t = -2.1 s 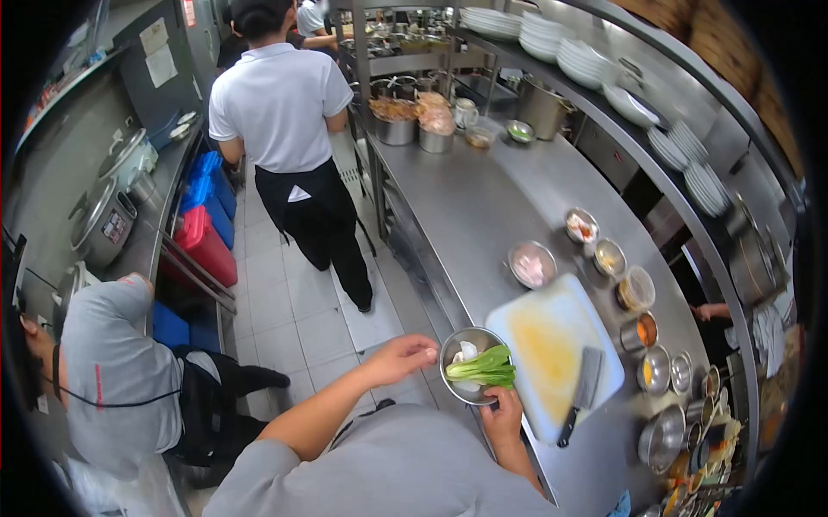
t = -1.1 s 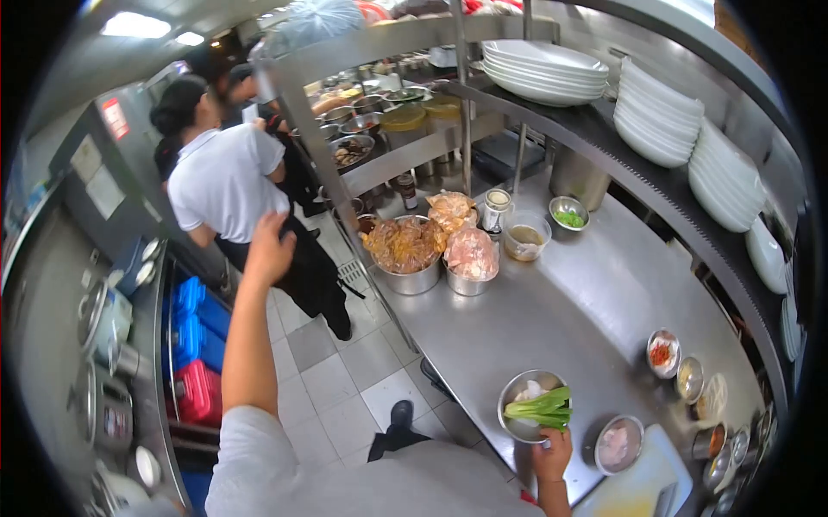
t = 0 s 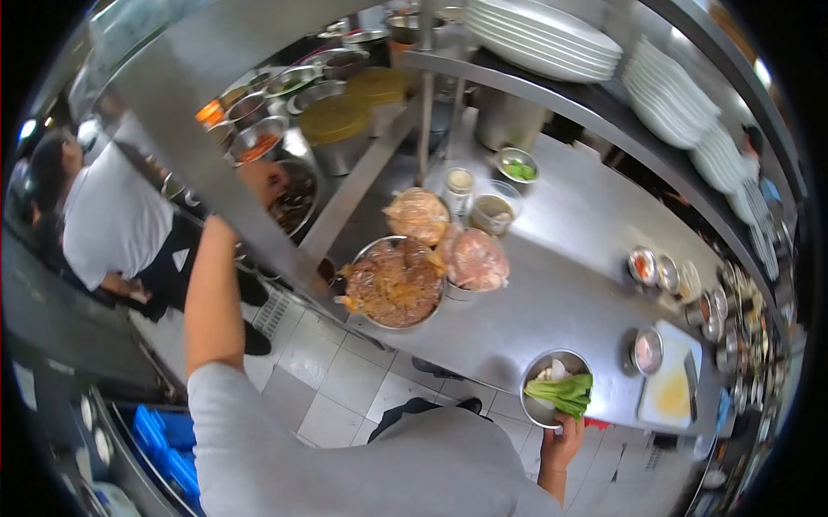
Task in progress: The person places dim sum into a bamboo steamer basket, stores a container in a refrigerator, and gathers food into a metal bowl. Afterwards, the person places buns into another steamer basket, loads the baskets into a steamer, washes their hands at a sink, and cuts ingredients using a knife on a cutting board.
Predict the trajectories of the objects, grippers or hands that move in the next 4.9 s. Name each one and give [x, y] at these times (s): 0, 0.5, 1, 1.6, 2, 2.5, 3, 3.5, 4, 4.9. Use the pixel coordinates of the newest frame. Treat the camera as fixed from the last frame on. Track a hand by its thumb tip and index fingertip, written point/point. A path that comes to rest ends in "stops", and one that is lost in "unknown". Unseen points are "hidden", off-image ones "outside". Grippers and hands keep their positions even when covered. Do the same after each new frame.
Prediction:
small metal bowl of leafy greens: [556, 389] [560, 417] [638, 485] [714, 339] [695, 254] stops
empty small metal bowl: [720, 301] [720, 301] [720, 301] [720, 301] [720, 301] [712, 296] [749, 316] [742, 390] [745, 384] [745, 384]
blue cleaning cloth: [724, 406] [724, 406] [724, 406] [724, 406] [724, 406] [724, 406] [724, 406] [729, 415] [728, 414] [687, 396]
left hand: [276, 183]/[278, 176] [347, 315]/[339, 291] [654, 471]/[659, 460] [714, 348]/[709, 352] [703, 265]/[701, 266] [708, 291]/[704, 286] [744, 314]/[743, 305] [741, 392]/[739, 386] [733, 417]/[734, 408] [705, 411]/[702, 411]
right hand: [551, 420]/[560, 415] [561, 451]/[571, 446] [621, 509]/[631, 505] [634, 510]/[648, 505] outside outside [736, 419]/[742, 411] [736, 407]/[743, 401] [732, 425]/[732, 422] [726, 418]/[728, 416]

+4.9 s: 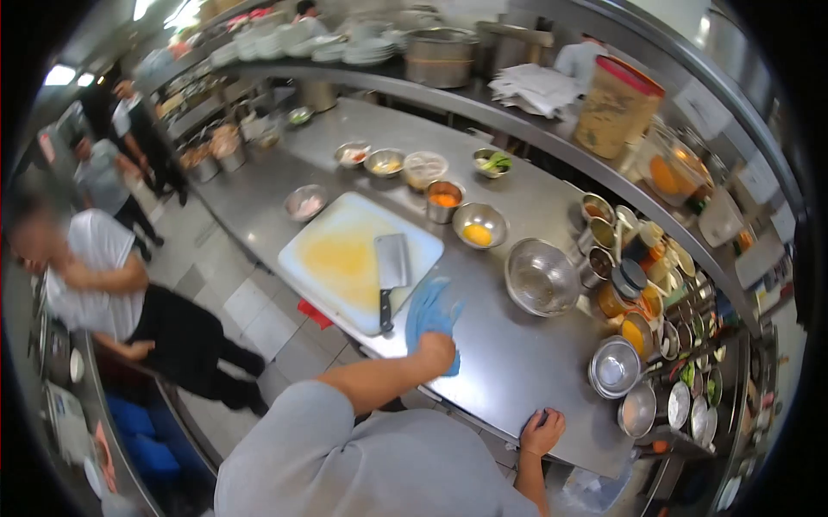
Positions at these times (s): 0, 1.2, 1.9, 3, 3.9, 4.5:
small metal bowl of raw meat: [307, 204] [307, 204] [306, 203] [341, 277] [505, 373] [572, 516]
blue cleaning cloth: [432, 323] [536, 396] stops
left hand: [446, 349]/[444, 349] [404, 272]/[412, 222] [322, 214]/[306, 197] [342, 288]/[333, 278] [495, 365]/[524, 350] outside
right hand: [542, 410]/[550, 409] [545, 420]/[554, 413] [537, 420]/[548, 414] [255, 251]/[310, 237] [506, 389]/[512, 377] outside

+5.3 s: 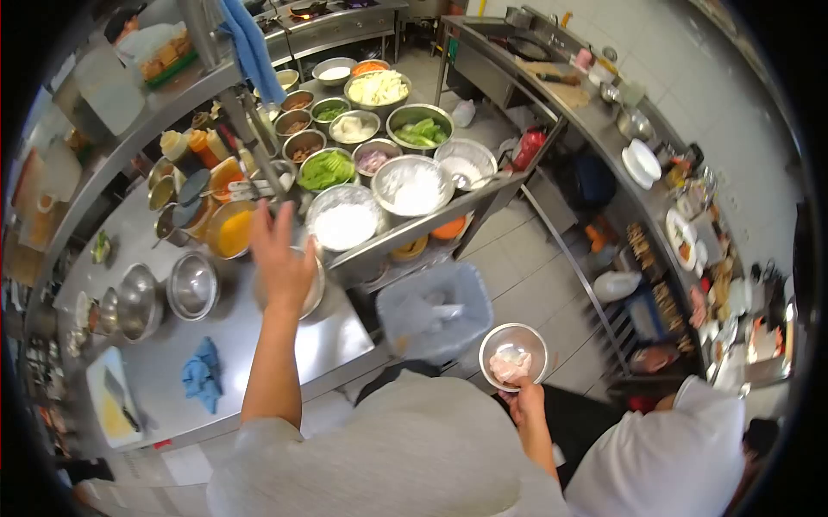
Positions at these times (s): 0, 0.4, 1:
small metal bowl of raw meat: [514, 357] [566, 284] [577, 203]
left hand: [308, 240]/[285, 204] [491, 196]/[487, 167] [507, 147]/[494, 138]
right hand: [514, 375]/[513, 365] [568, 297]/[565, 292] [587, 210]/[580, 210]

